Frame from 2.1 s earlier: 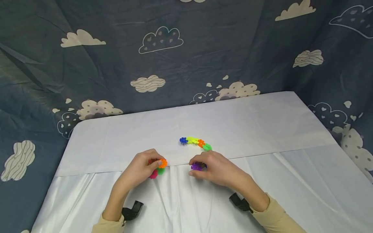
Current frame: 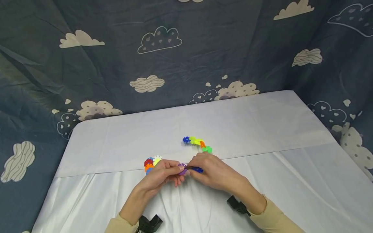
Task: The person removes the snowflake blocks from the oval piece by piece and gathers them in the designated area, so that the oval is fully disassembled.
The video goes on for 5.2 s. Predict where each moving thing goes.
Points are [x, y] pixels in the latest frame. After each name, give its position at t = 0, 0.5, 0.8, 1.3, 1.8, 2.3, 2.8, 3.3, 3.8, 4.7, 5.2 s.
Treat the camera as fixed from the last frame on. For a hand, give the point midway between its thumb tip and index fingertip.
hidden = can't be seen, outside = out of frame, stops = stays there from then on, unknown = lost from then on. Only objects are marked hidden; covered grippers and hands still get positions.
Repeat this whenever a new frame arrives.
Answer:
purple snowflake block: [182, 170] [182, 170] [178, 166] [166, 148] [173, 132] stops
brown snowflake block: [191, 168] [191, 168] [192, 165] [193, 162] [188, 164] [187, 169] [185, 171] [186, 173] [166, 153] [170, 156] [170, 156]
blue snowflake block: [199, 170] [199, 170] [200, 167] [203, 164] [195, 171] [193, 171] [192, 173] [193, 174] [197, 170] [192, 170] [187, 169]
yellow snowflake block: [197, 142] [197, 141] [200, 142] [202, 140] [204, 144] [197, 145] [197, 146] [196, 146] [199, 144] [202, 145] [206, 143]
yellow snowflake block: [192, 140] [191, 140] [195, 140] [198, 139] [200, 140] [191, 143] [192, 143] [191, 143] [194, 141] [198, 141] [201, 138]
blue snowflake block: [186, 140] [185, 140] [189, 140] [191, 139] [195, 137] [186, 141] [185, 141] [185, 141] [187, 139] [192, 138] [195, 135]
left hand: [190, 170] [190, 172] [185, 168] [166, 154] [192, 163] [193, 171] [193, 174] [195, 175] [176, 152] [196, 169] [195, 173]
right hand: [193, 172] [193, 172] [194, 168] [197, 164] [194, 167] [192, 175] [193, 176] [194, 177] [198, 174] [191, 173] [193, 173]

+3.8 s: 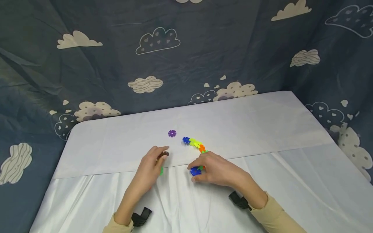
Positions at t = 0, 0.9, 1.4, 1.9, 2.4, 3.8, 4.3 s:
blue snowflake block: [195, 171] [190, 171] [186, 170] [181, 170] [179, 165] [160, 158] [160, 158]
green snowflake block: [201, 168] [195, 169] [192, 168] [189, 169] [189, 165] [184, 168] [184, 171]
yellow snowflake block: [198, 144] [201, 146] [204, 143] [206, 150] [208, 149] hidden hidden
yellow snowflake block: [192, 142] [197, 142] [199, 138] [201, 145] [203, 144] [204, 150] [202, 150]
blue snowflake block: [186, 140] [191, 139] [194, 136] [196, 141] [199, 140] [200, 147] [199, 147]
left hand: [174, 153] [194, 170] [194, 174] [189, 173] [185, 168] [192, 171] [192, 175]

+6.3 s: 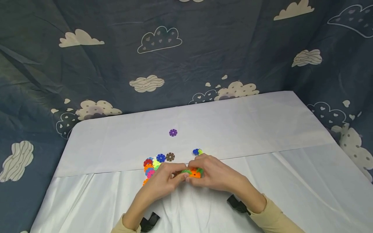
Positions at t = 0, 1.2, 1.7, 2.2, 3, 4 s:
green snowflake block: [186, 172] [170, 163] [162, 167] [162, 167] hidden hidden
orange snowflake block: [195, 173] [198, 166] [197, 164] [192, 168] [182, 166] [181, 172]
green snowflake block: [200, 171] [204, 165] [202, 163] [198, 164] [190, 166] [189, 171]
yellow snowflake block: [200, 151] [206, 146] [207, 143] [205, 146] [209, 150] [206, 153]
blue snowflake block: [196, 151] [201, 144] [204, 141] [202, 141] [209, 147] [206, 150]
left hand: [194, 176] [176, 161] [173, 159] [197, 173] [189, 168] [188, 175]
right hand: [194, 177] [197, 170] [195, 168] [191, 171] [193, 171] [191, 175]

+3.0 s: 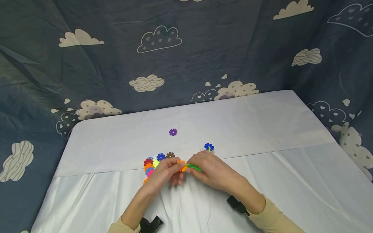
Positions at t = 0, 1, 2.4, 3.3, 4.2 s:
orange snowflake block: [182, 166] [181, 172] [170, 170] [170, 170] hidden
green snowflake block: [191, 166] [190, 170] [192, 160] [186, 167] [184, 170]
blue snowflake block: [209, 146] [206, 149] [215, 149] [201, 153] hidden
left hand: [190, 168] [188, 175] [174, 162] [191, 171] [191, 176]
right hand: [193, 171] [191, 175] [198, 161] [192, 171] [194, 176]

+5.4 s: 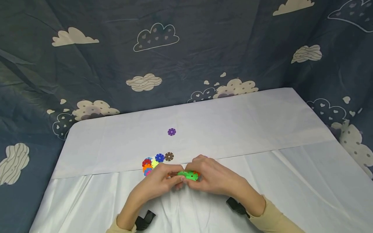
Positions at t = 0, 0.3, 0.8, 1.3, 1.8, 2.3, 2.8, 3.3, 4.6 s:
green snowflake block: [183, 173] [184, 175] [185, 174] [184, 173] [185, 173] [185, 173] [177, 165] [165, 167] hidden
green snowflake block: [192, 176] [194, 177] [195, 176] [195, 175] [195, 175] [195, 175] [195, 171] [194, 166] [179, 166]
orange snowflake block: [196, 173] [197, 173] [199, 172] [198, 172] [199, 172] [199, 172] [200, 168] [200, 164] [187, 166]
left hand: [190, 180] [191, 181] [192, 181] [192, 180] [192, 180] [192, 181] [181, 170] [171, 160] [188, 168]
right hand: [192, 179] [195, 179] [197, 179] [197, 179] [197, 178] [197, 179] [195, 174] [193, 170] [190, 171]

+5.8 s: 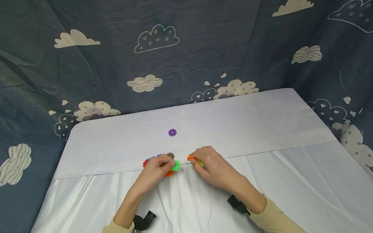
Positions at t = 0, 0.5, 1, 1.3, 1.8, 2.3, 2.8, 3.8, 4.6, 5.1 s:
orange snowflake block: [191, 158] [189, 158] [184, 165] [181, 165] [182, 169] [185, 173] [175, 164] hidden hidden [173, 176]
yellow snowflake block: [200, 163] [193, 163] [189, 170] [190, 168] [191, 171] [193, 174] [194, 165] [187, 167] [182, 168] [176, 165]
yellow snowflake block: hidden hidden hidden hidden hidden hidden hidden hidden [190, 168] [191, 159]
left hand: [181, 166] [179, 161] [190, 166] [188, 167] [192, 174] [193, 177] [181, 166] [192, 170] [189, 171] [180, 167]
right hand: [195, 161] [195, 161] [191, 167] [191, 173] [190, 176] [193, 178] [192, 171] [188, 170] [193, 172] [194, 163]

